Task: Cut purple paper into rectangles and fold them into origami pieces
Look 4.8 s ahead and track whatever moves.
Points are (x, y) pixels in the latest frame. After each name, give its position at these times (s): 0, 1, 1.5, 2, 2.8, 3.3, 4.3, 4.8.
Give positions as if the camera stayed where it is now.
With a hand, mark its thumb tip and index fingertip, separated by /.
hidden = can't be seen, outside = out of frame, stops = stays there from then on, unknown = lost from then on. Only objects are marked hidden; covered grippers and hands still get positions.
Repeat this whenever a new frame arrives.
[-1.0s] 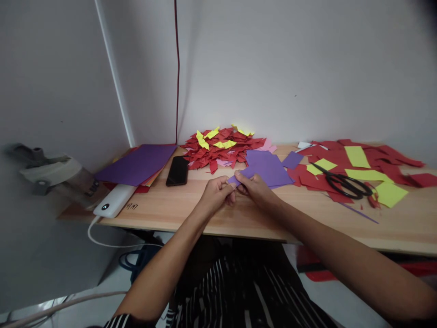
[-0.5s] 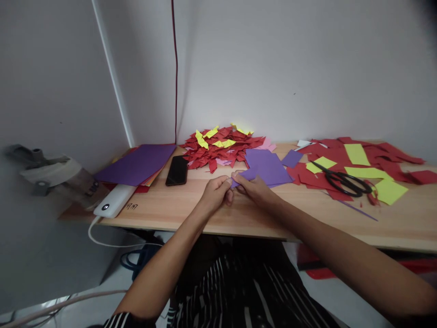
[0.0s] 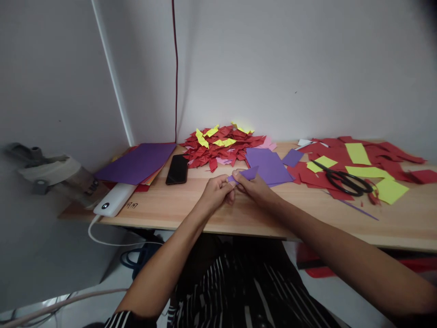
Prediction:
small folded purple paper piece: (244, 175) (244, 177) (244, 175) (244, 175) (240, 173) (241, 173) (231, 172) (229, 177)
left hand: (238, 182)/(233, 190) (233, 177)/(230, 187) (237, 181)/(233, 191) (234, 180)/(232, 190) (232, 178)/(229, 188) (233, 182)/(228, 188) (225, 174)/(221, 167) (224, 174)/(216, 165)

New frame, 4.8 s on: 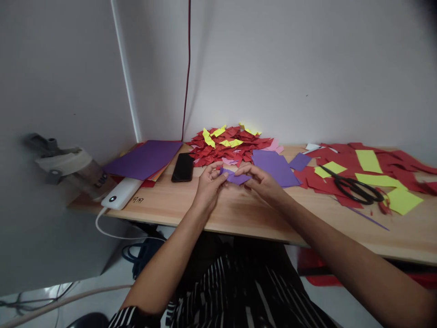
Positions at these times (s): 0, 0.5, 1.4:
left hand: (231, 174)/(222, 164) (233, 176)/(224, 163) (238, 183)/(233, 170)
right hand: (241, 180)/(238, 175) (238, 181)/(236, 185) (240, 175)/(244, 182)

